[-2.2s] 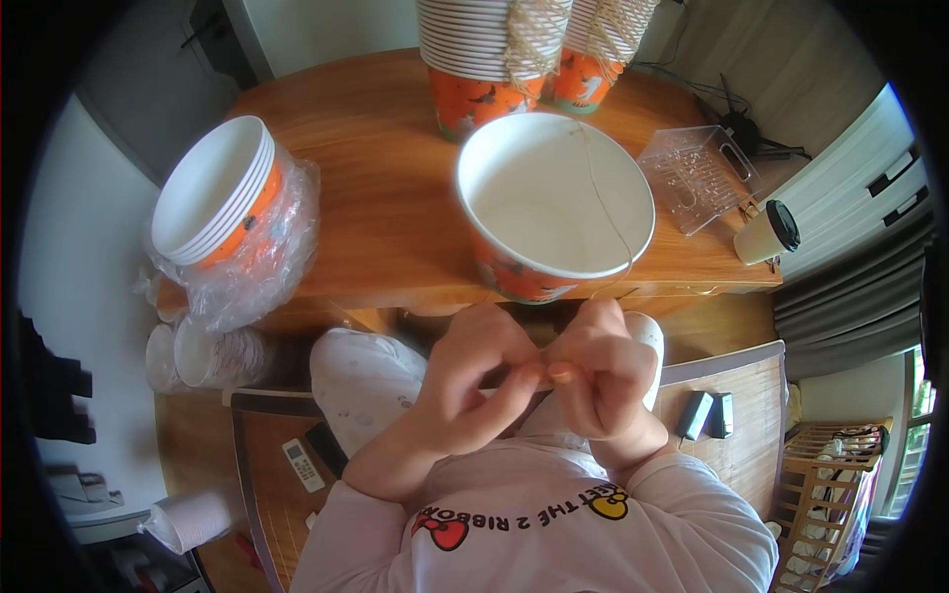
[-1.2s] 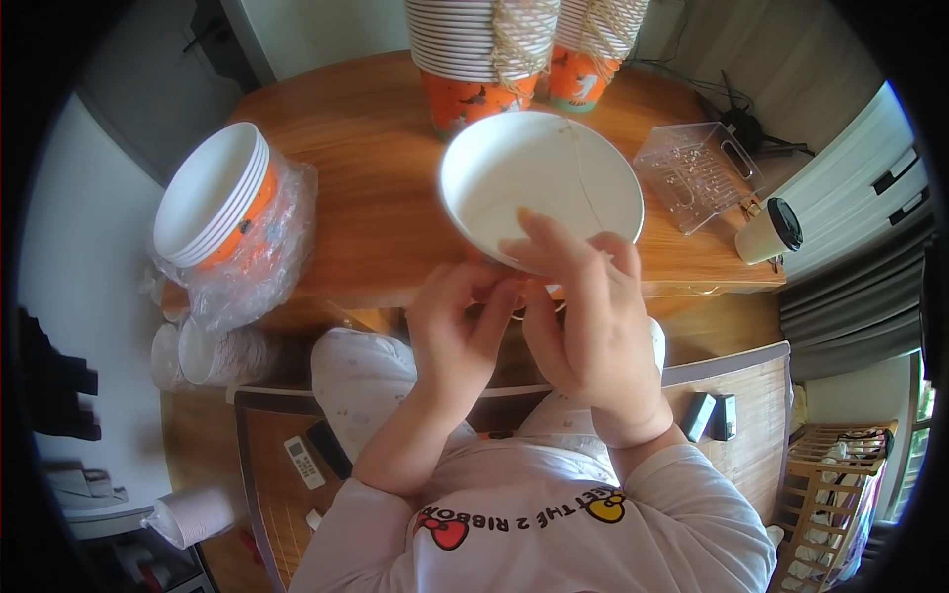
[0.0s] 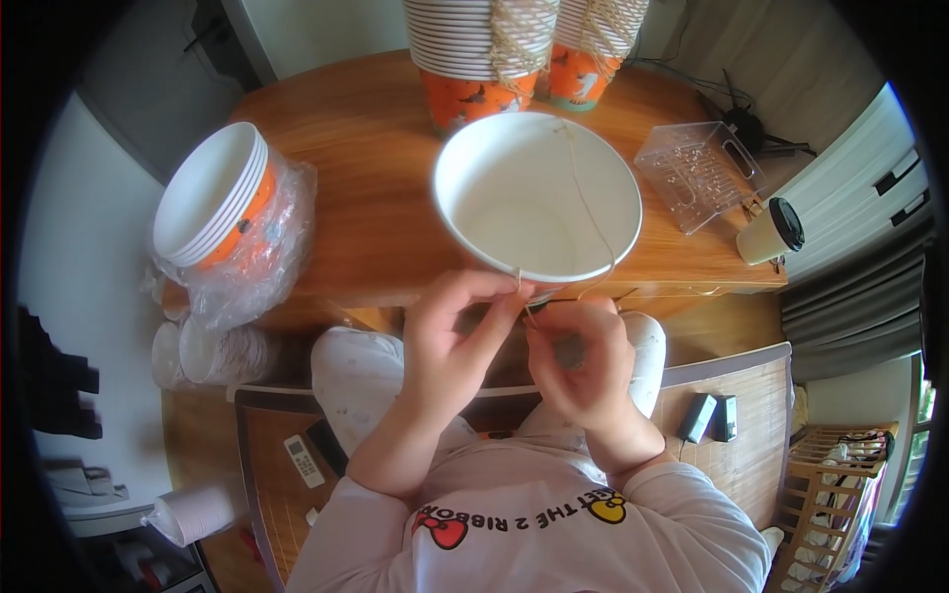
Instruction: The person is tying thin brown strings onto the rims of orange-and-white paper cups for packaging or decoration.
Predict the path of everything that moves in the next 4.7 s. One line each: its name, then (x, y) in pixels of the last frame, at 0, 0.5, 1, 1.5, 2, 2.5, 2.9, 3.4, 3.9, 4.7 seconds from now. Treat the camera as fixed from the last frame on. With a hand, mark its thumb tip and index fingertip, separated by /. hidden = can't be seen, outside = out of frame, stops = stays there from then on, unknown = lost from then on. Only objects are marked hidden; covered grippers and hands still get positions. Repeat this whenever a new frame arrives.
thin brown string: (602, 237) (602, 240) (603, 235) (585, 210) stops
left hand: (516, 297)/(517, 289) (508, 298)/(512, 284) (507, 302)/(511, 284) (486, 289)/(478, 274) (490, 289)/(481, 276) (493, 298)/(482, 276) (494, 298)/(484, 283) (489, 293)/(476, 280) (490, 297)/(479, 291) (482, 296)/(481, 287)
right hand: (535, 337)/(555, 310) (543, 328)/(560, 313) (529, 320)/(549, 296) (514, 283)/(526, 255) (514, 289)/(527, 260) (513, 289)/(522, 262) (515, 290)/(531, 267) (516, 295)/(513, 280) (513, 296)/(515, 279) (516, 293)/(524, 281)

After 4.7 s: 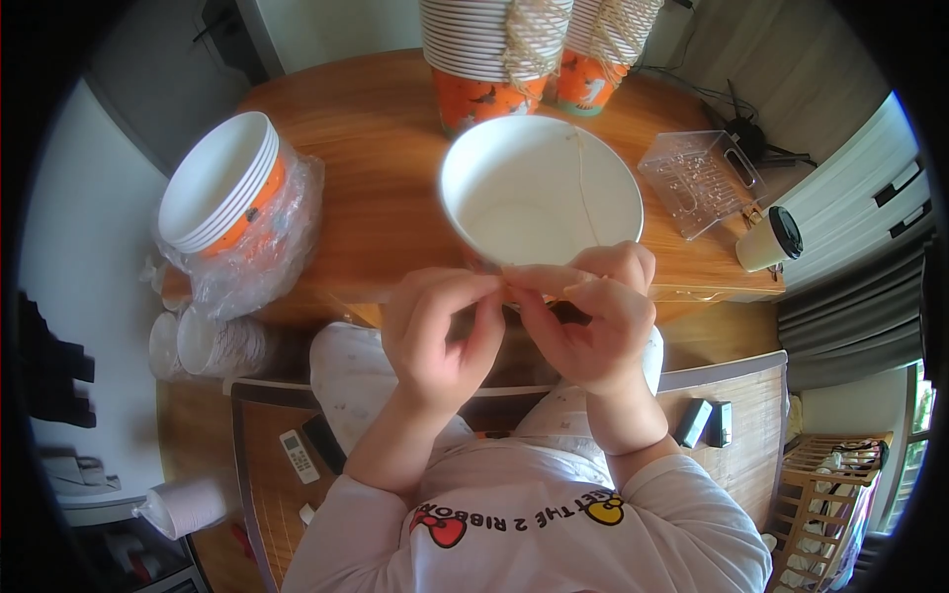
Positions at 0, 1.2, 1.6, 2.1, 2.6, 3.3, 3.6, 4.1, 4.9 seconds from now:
orange-and-white paper cup: (540, 197) (539, 199) (537, 207) (539, 206) (537, 205) (537, 204) (536, 203) (538, 204) (554, 249)
thin brown string: (589, 216) (596, 233) (606, 244) (618, 249) (616, 251) (603, 254) (595, 254) (593, 258) (544, 355)
left hand: (489, 292)/(489, 282) (500, 290)/(500, 280) (510, 298)/(513, 292) (519, 303)/(517, 293) (523, 302)/(522, 294) (522, 318)/(522, 298) (525, 313)/(527, 297) (528, 312)/(528, 299) (541, 364)/(537, 355)
right hand: (522, 290)/(532, 277) (537, 297)/(548, 286) (539, 316)/(599, 312) (535, 314)/(583, 299) (537, 320)/(557, 306) (546, 328)/(571, 305) (543, 329)/(566, 304) (547, 336)/(565, 310) (652, 199)/(596, 162)

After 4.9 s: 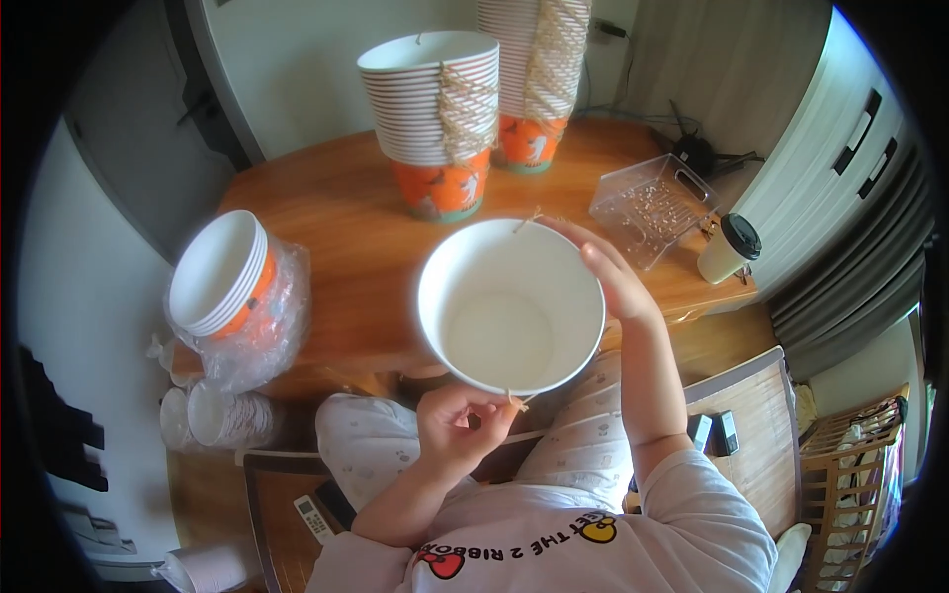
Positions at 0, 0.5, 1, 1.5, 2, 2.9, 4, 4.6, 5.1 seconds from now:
orange-and-white paper cup: (510, 307) (487, 119) outside (428, 53) (420, 43) (424, 47) stops
thin brown string: (515, 400) (557, 254) (506, 14) (453, 74) (447, 75) (451, 80) hidden hidden hidden
left hand: (512, 408)/(506, 401) (515, 312)/(509, 284) (402, 280)/(406, 278) (420, 293)/(422, 291) (420, 295)/(421, 293) (421, 295)/(423, 292) (337, 371)/(340, 354) (224, 319)/(225, 311) (217, 319)/(213, 312)
right hand: (587, 246)/(540, 221) (567, 46)/(546, 17) outside (466, 13)/(478, 14) (459, 53)/(447, 47) (474, 68)/(459, 57) (412, 60)/(443, 35) (458, 22)/(470, 31) (548, 238)/(547, 227)

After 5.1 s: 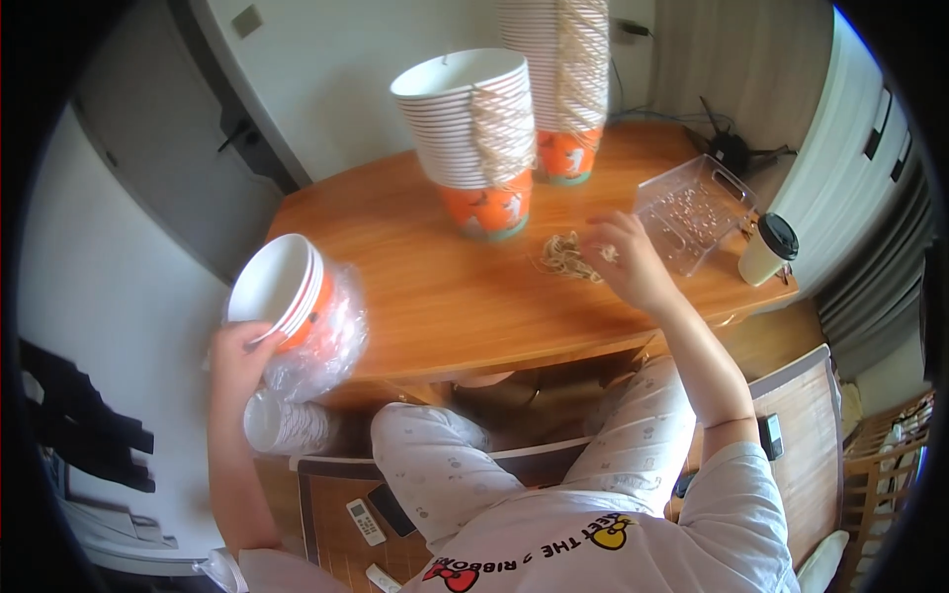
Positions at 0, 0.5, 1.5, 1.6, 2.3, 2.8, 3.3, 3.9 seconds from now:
orange-and-white paper cup: (273, 288) (276, 285) (487, 300) (492, 292) (491, 278) (492, 282) (503, 277) (503, 278)
thin brown string: hidden hidden (660, 146) (653, 164) (666, 139) hidden hidden hidden
bundle of brown strings: (571, 256) (577, 253) (648, 278) (652, 293) (637, 282) stops
left hand: (277, 338)/(273, 331) (270, 326)/(267, 312) (471, 354)/(466, 321) (479, 345)/(471, 314) (503, 334)/(504, 312) (507, 342)/(507, 316) (516, 340)/(502, 308) (521, 345)/(506, 318)
right hand: (589, 251)/(588, 241) (571, 272)/(562, 261) (661, 99)/(654, 100) (644, 80)/(639, 79) outside (638, 370)/(617, 339) (544, 350)/(540, 330) (535, 348)/(533, 329)

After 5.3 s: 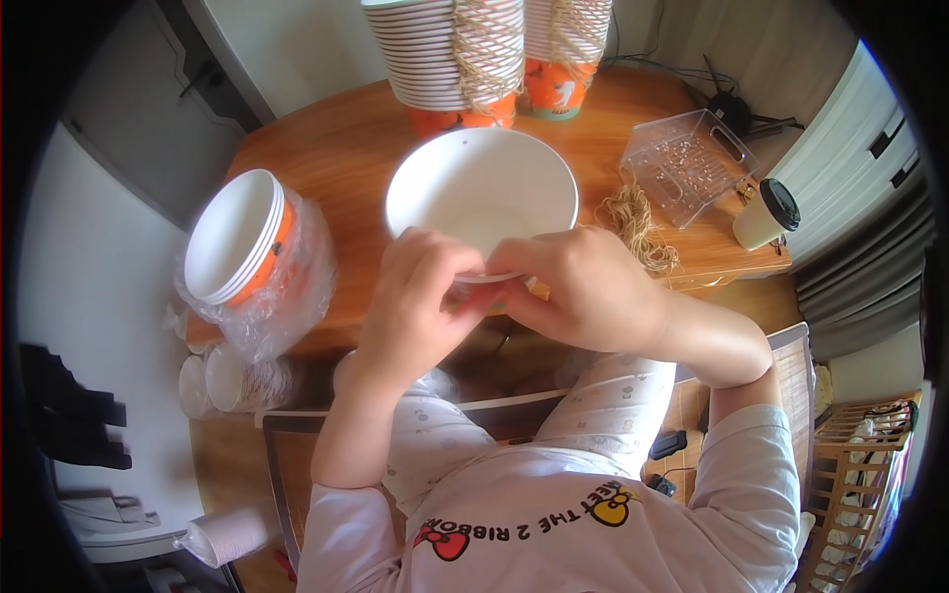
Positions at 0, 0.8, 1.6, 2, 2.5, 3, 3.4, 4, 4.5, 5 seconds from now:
thin brown string: hidden (600, 298) (632, 294) (588, 327) (570, 338) (469, 335) (498, 352) (522, 371) (522, 369) (510, 370)
left hand: (496, 289)/(478, 270) (483, 295)/(471, 277) (592, 406)/(603, 359) (522, 367)/(533, 357) (480, 353)/(491, 363) (459, 356)/(471, 371) (490, 370)/(496, 382) (513, 376)/(517, 382) (515, 371)/(517, 370) (508, 371)/(510, 370)
right hand: (499, 299)/(514, 278) (563, 255)/(558, 246) (596, 346)/(614, 291) (488, 428)/(511, 368) (481, 435)/(499, 404) (502, 401)/(493, 399) (523, 342)/(506, 312) (526, 366)/(538, 324) (520, 370)/(537, 346) (504, 373)/(515, 346)

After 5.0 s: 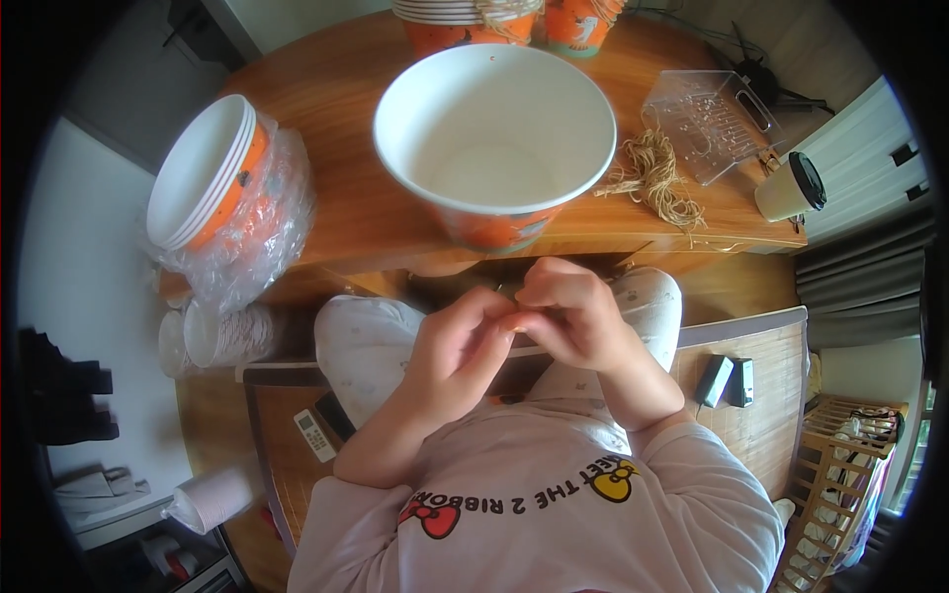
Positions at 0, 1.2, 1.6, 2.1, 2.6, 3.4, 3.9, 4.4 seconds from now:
thin brown string: (513, 323) (491, 226) (507, 227) (492, 258) (510, 265) (517, 281) (509, 258) (480, 237)
left hand: (509, 324)/(512, 322) (482, 231)/(482, 250) (496, 226)/(491, 225) (468, 258)/(478, 244) (499, 258)/(515, 252) (504, 264)/(515, 248) (501, 264)/(518, 244) (472, 251)/(466, 230)
right hand: (506, 326)/(522, 294) (578, 305)/(590, 271) (542, 237)/(507, 176) (515, 301)/(498, 267) (505, 299)/(545, 264) (518, 313)/(553, 284) (516, 282)/(551, 263) (492, 251)/(514, 221)

